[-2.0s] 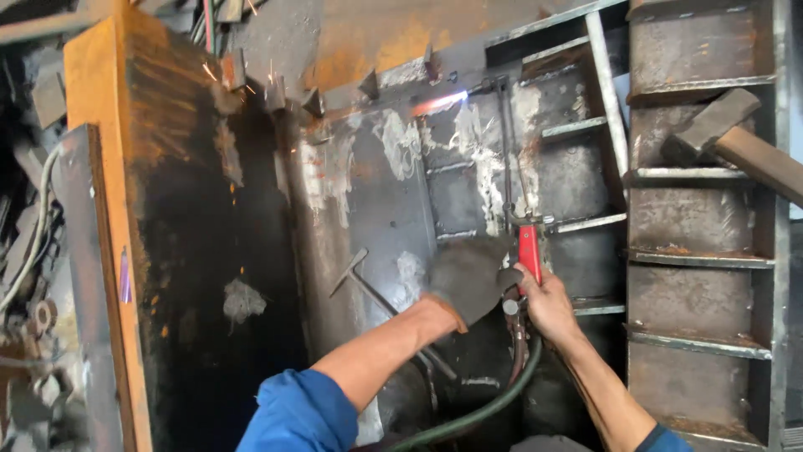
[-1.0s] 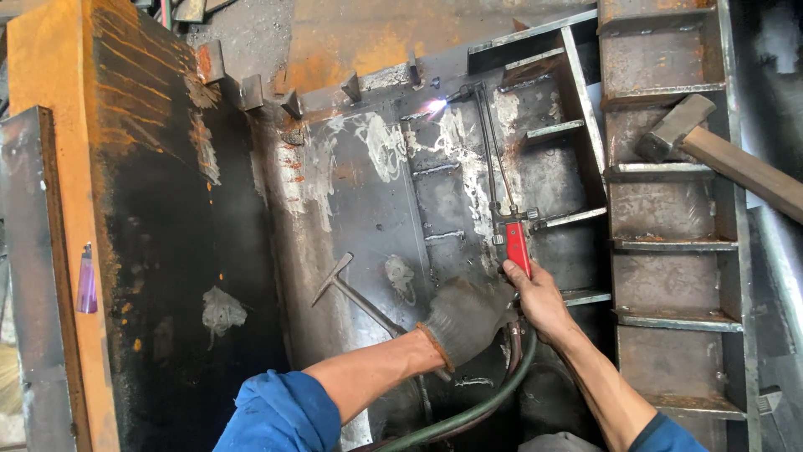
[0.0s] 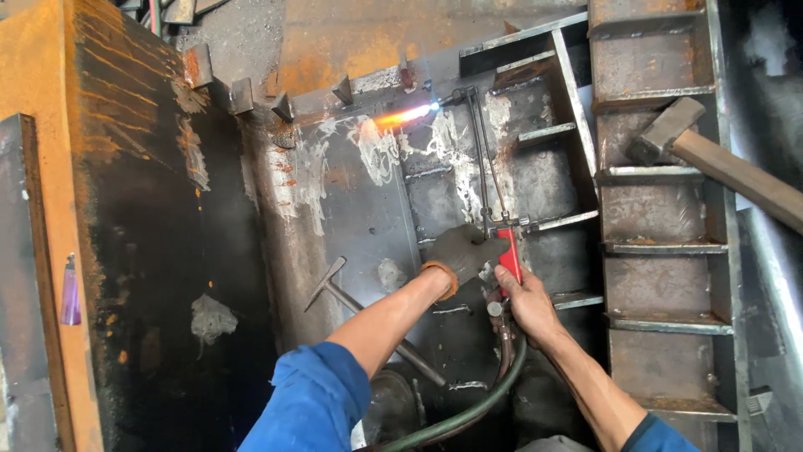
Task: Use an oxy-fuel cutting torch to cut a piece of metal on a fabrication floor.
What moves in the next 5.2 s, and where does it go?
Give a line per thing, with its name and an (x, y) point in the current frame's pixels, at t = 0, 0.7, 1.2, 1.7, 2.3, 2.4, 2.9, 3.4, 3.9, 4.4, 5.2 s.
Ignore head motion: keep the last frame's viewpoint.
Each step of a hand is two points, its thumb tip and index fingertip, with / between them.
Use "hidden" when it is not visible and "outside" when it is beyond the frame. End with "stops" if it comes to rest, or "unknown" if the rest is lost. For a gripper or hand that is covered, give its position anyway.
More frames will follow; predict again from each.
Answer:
left hand: (502, 245)/(483, 243) (484, 235)/(490, 240) (488, 236)/(492, 245) (487, 234)/(491, 245) (487, 233)/(494, 242) (490, 234)/(494, 245) (490, 237)/(492, 251) (534, 219)/(514, 186) (522, 228)/(513, 217) (517, 229)/(512, 220) (523, 228)/(515, 223)

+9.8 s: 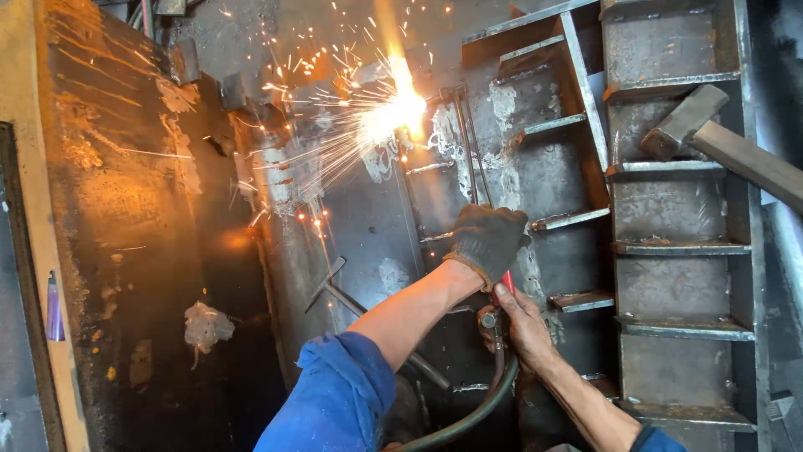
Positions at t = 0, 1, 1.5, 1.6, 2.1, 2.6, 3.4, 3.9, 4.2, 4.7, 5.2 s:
oxy-fuel cutting torch with red handle: (498, 241) (496, 241) (497, 241) (496, 241) (493, 242) (492, 243) (492, 243) (502, 239) (512, 237) stops
left hand: (527, 239)/(515, 229) (523, 239)/(510, 228) (524, 243)/(512, 229) (523, 242)/(511, 229) (512, 239)/(506, 231) (515, 239)/(504, 231) (513, 240)/(504, 230) (516, 253)/(506, 217) (506, 320)/(482, 290) (510, 348)/(487, 328) (508, 346)/(486, 331)
right hand: (500, 286)/(487, 293) (497, 287)/(486, 296) (498, 288)/(486, 297) (498, 287)/(486, 297) (495, 288)/(481, 294) (493, 287)/(480, 295) (492, 288)/(482, 297) (501, 287)/(488, 297) (515, 290)/(497, 297) stops

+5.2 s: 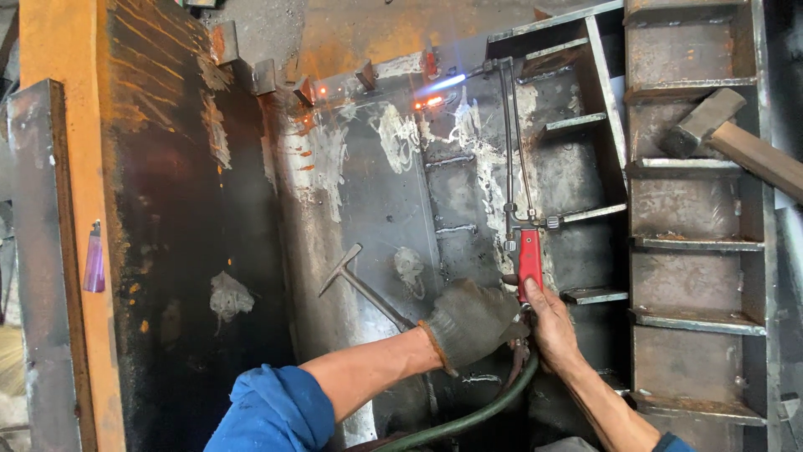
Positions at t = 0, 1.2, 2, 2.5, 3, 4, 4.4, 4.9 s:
oxy-fuel cutting torch with red handle: (529, 235) (523, 232) (510, 235) stops
left hand: (521, 334)/(500, 320) (512, 268)/(495, 270) (501, 235)/(501, 254) (502, 237)/(499, 255) (501, 235)/(500, 253) (503, 237)/(501, 253) (511, 310)/(481, 294) (503, 320)/(478, 311)
right hand: (532, 282)/(512, 287) (526, 277)/(506, 284) (514, 280)/(494, 283) stops

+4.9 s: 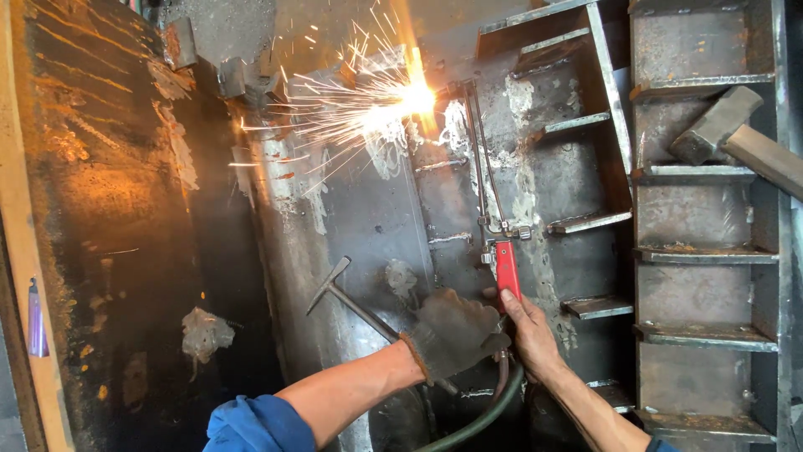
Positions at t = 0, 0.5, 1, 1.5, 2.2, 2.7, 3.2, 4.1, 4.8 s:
left hand: (505, 344)/(478, 334) (521, 304)/(497, 284) (525, 243)/(526, 223) (531, 242)/(524, 230) (531, 240)/(521, 230) (528, 242)/(514, 231) (526, 240)/(514, 228) (523, 237)/(513, 227) (518, 237)/(510, 228)

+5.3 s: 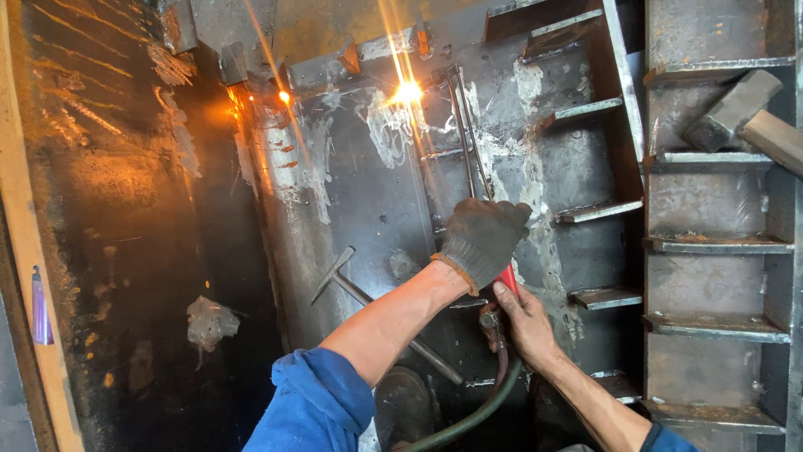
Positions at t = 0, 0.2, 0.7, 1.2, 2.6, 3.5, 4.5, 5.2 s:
oxy-fuel cutting torch with red handle: (498, 236) (498, 236) (498, 236) (500, 237) (502, 235) (501, 235) (502, 235) (515, 239)
left hand: (525, 232)/(514, 223) (526, 232)/(514, 223) (527, 233)/(514, 222) (529, 234)/(515, 223) (530, 233)/(518, 223) (531, 233)/(517, 223) (528, 231)/(518, 224) (534, 234)/(533, 227)

